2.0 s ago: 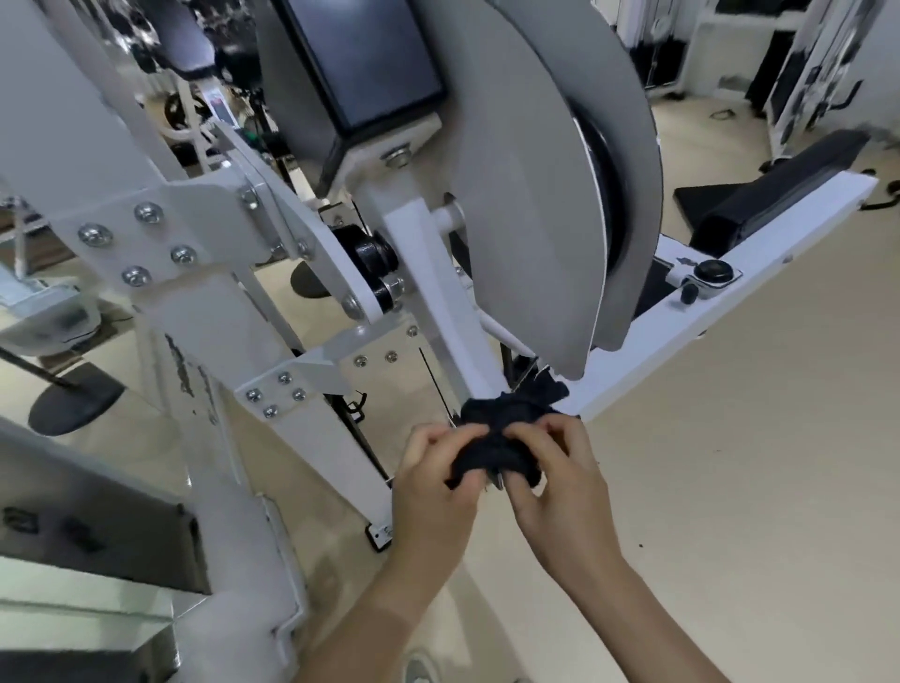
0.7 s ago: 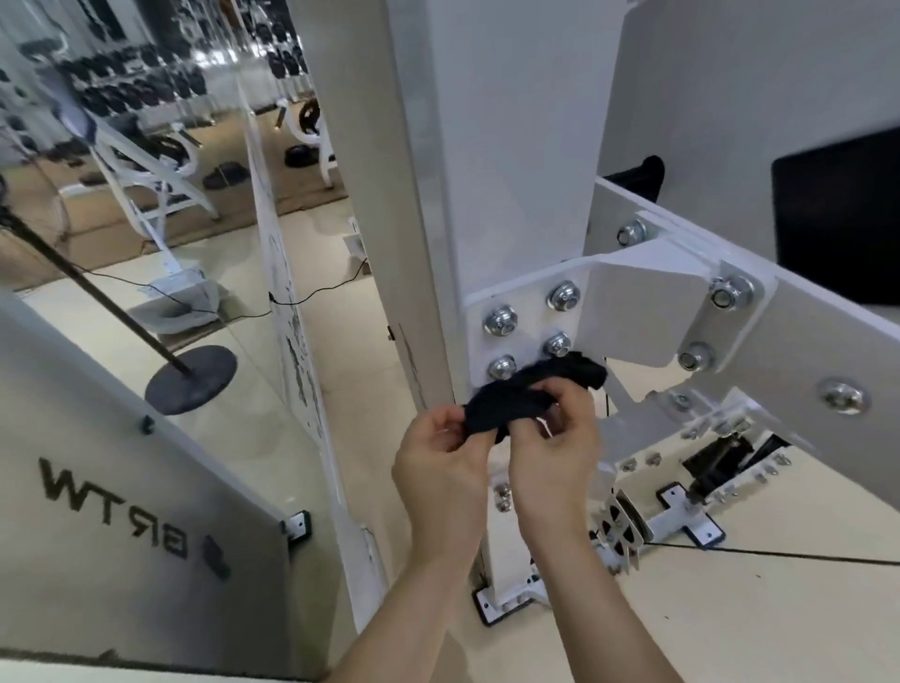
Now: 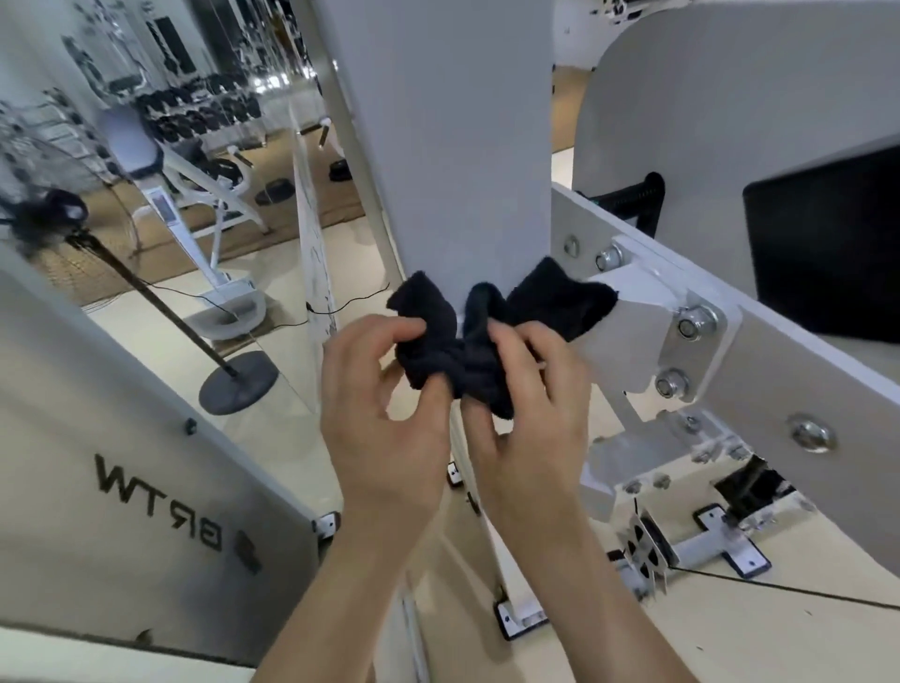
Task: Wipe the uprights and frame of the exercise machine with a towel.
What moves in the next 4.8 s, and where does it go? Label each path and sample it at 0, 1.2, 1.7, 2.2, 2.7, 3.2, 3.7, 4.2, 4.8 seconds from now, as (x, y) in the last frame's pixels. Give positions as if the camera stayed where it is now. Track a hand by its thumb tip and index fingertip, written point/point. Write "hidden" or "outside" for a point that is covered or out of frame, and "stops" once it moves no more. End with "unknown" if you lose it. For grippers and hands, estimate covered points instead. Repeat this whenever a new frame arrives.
black towel: (485, 335) (548, 334) (605, 361) (579, 261) (436, 283) outside outside outside (318, 89)
left hand: (437, 375)/(433, 336) (489, 367)/(517, 303) (554, 387)/(577, 364) (565, 344)/(581, 254) (441, 330)/(389, 253) outside unknown
right hand: (486, 378)/(503, 326) (532, 401)/(544, 340) (647, 410)/(633, 399) (579, 332)/(606, 238) (442, 344)/(488, 202) outside unknown

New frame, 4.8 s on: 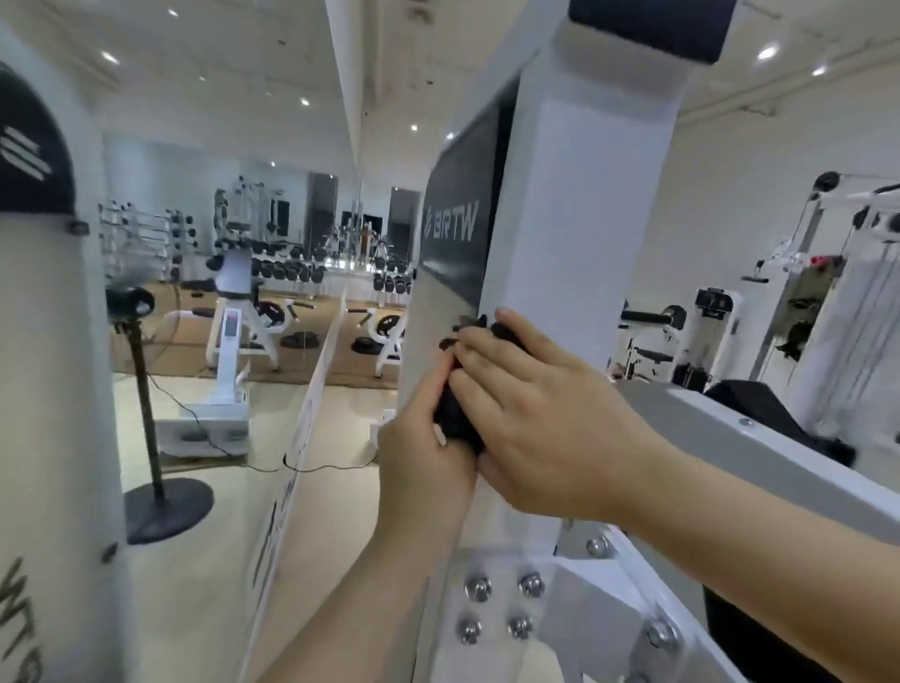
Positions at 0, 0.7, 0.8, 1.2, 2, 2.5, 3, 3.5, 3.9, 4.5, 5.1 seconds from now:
black towel: (458, 401) (469, 460) (460, 398) (467, 457) (441, 529) (437, 649) outside outside outside outside outside
left hand: (458, 413)/(461, 338) (416, 521)/(430, 486) (421, 511)/(429, 475) (405, 514)/(438, 483) (420, 514)/(465, 537) outside/(426, 588) outside/(414, 635) outside/(425, 680) outside outside outside
right hand: (488, 417)/(482, 374) (444, 518)/(457, 531) (442, 454)/(451, 471) (428, 547)/(431, 532) (429, 601)/(421, 555) outside outside outside/(484, 669) outside outside outside

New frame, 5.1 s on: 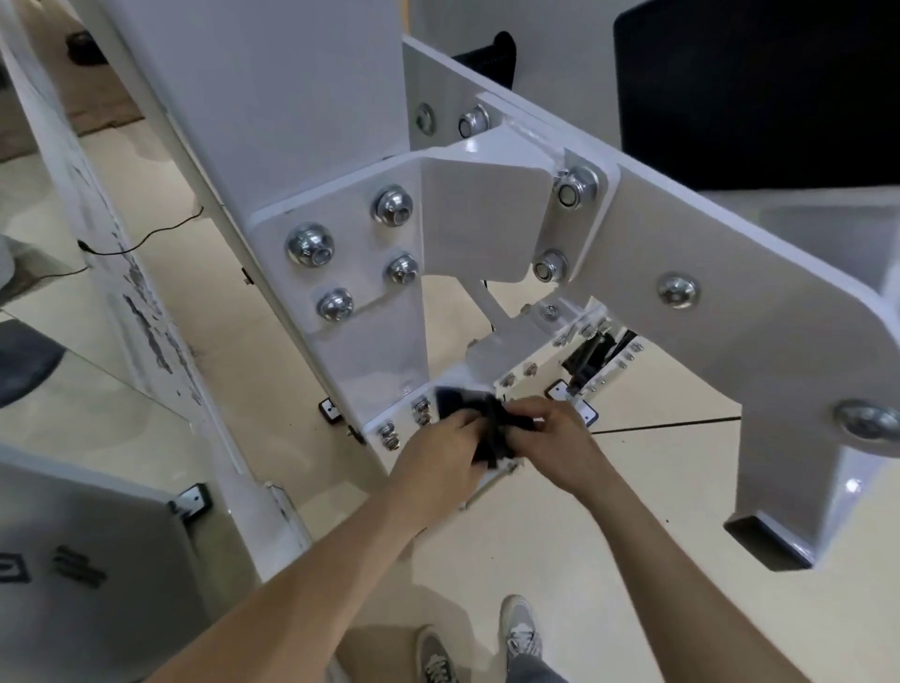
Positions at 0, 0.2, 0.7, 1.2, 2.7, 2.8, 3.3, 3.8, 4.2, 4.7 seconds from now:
black towel: (487, 420) (491, 483) (462, 406) (493, 397) (451, 436) (452, 445) (433, 429) (409, 444) (348, 476) (364, 454)
left hand: (482, 460)/(494, 432) (461, 456)/(455, 483) (421, 444)/(442, 384) (428, 430)/(448, 414) (415, 438)/(435, 421) (404, 448)/(428, 431) (386, 473)/(401, 447) (396, 464)/(406, 462) (332, 454)/(342, 466) (354, 453)/(358, 442)
right hand: (503, 432)/(488, 426) (518, 404)/(513, 426) (446, 403)/(445, 369) (510, 354)/(505, 331) (448, 423)/(440, 411) (443, 426)/(432, 415) (425, 416)/(427, 406) (396, 446)/(398, 436) (367, 467)/(357, 451) (378, 465)/(367, 441)

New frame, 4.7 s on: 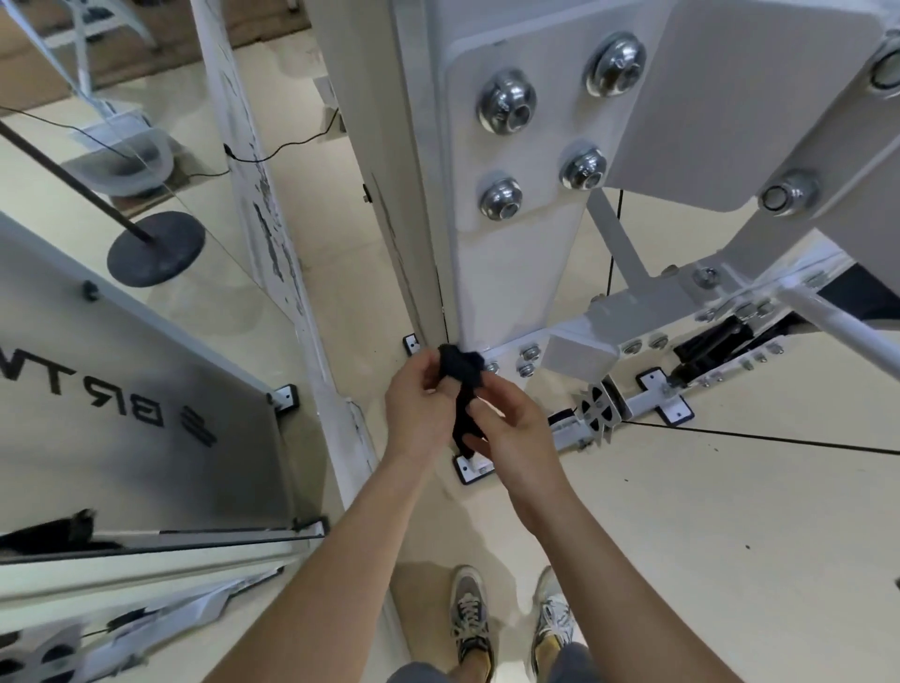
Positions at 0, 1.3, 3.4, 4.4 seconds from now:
black towel: (463, 387) (483, 366) (421, 295) (403, 354)
left hand: (452, 384)/(460, 374) (513, 398)/(527, 369) (447, 294)/(452, 290) (382, 332)/(385, 317)
right hand: (476, 402)/(468, 375) (527, 368)/(517, 358) (416, 239)/(410, 183) (475, 402)/(440, 355)

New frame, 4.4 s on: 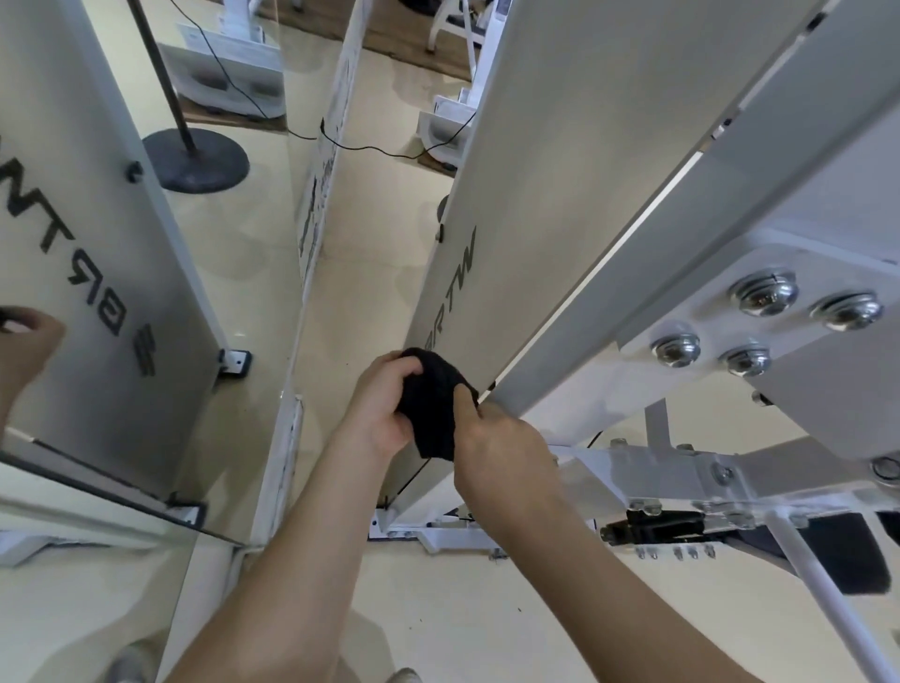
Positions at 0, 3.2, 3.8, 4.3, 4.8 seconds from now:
black towel: (435, 403) (392, 478) (389, 521) (381, 511) (403, 519)
left hand: (423, 372)/(429, 358) (393, 473)/(396, 461) (402, 521)/(400, 507) (401, 513)/(418, 527) (415, 529)/(410, 491)
right hand: (486, 488)/(472, 424) (393, 482)/(394, 453) (387, 507)/(394, 509) (394, 533)/(386, 520) (425, 514)/(410, 506)

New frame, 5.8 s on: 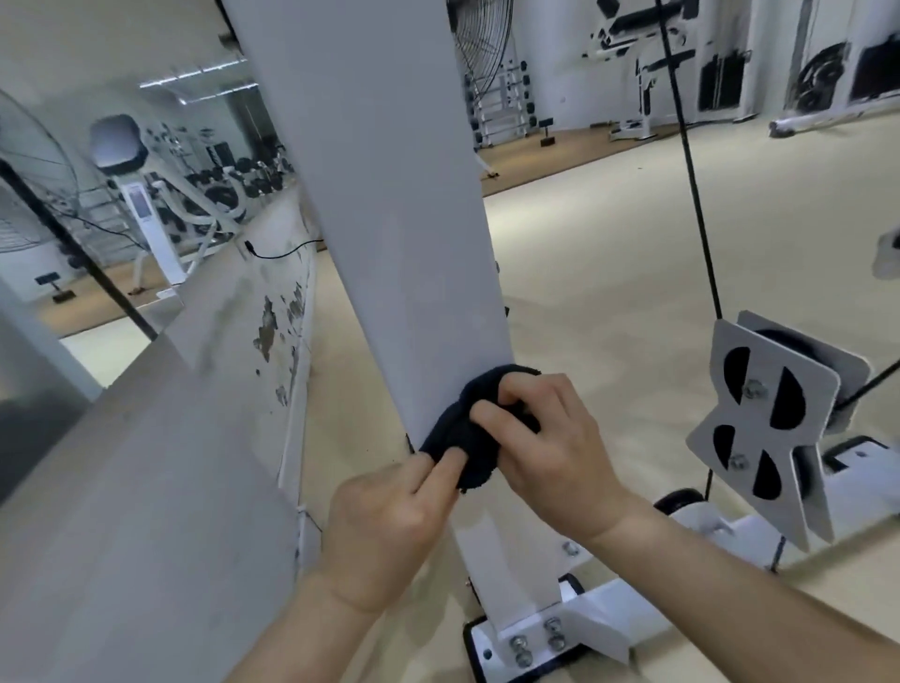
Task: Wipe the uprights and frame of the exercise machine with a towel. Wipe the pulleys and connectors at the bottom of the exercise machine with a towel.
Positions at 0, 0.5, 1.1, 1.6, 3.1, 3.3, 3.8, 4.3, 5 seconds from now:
black towel: (475, 425) (506, 391) (530, 542) (591, 483) (593, 495) (612, 431) (587, 543) (561, 591) (584, 585)
left hand: (438, 468)/(451, 449) (463, 418)/(470, 386) (463, 598)/(497, 533) (505, 613)/(545, 552) (535, 502)/(527, 484) (537, 500)/(535, 497) (549, 502)/(547, 490) (545, 511)/(542, 509) (573, 513)/(576, 488)
right hand: (511, 407)/(483, 397) (495, 390)/(505, 364) (546, 544)/(537, 513) (622, 468)/(606, 419) (606, 455)/(632, 498) (618, 340)/(624, 384) (593, 585)/(563, 581) (541, 498)/(539, 495) (584, 570)/(581, 531)

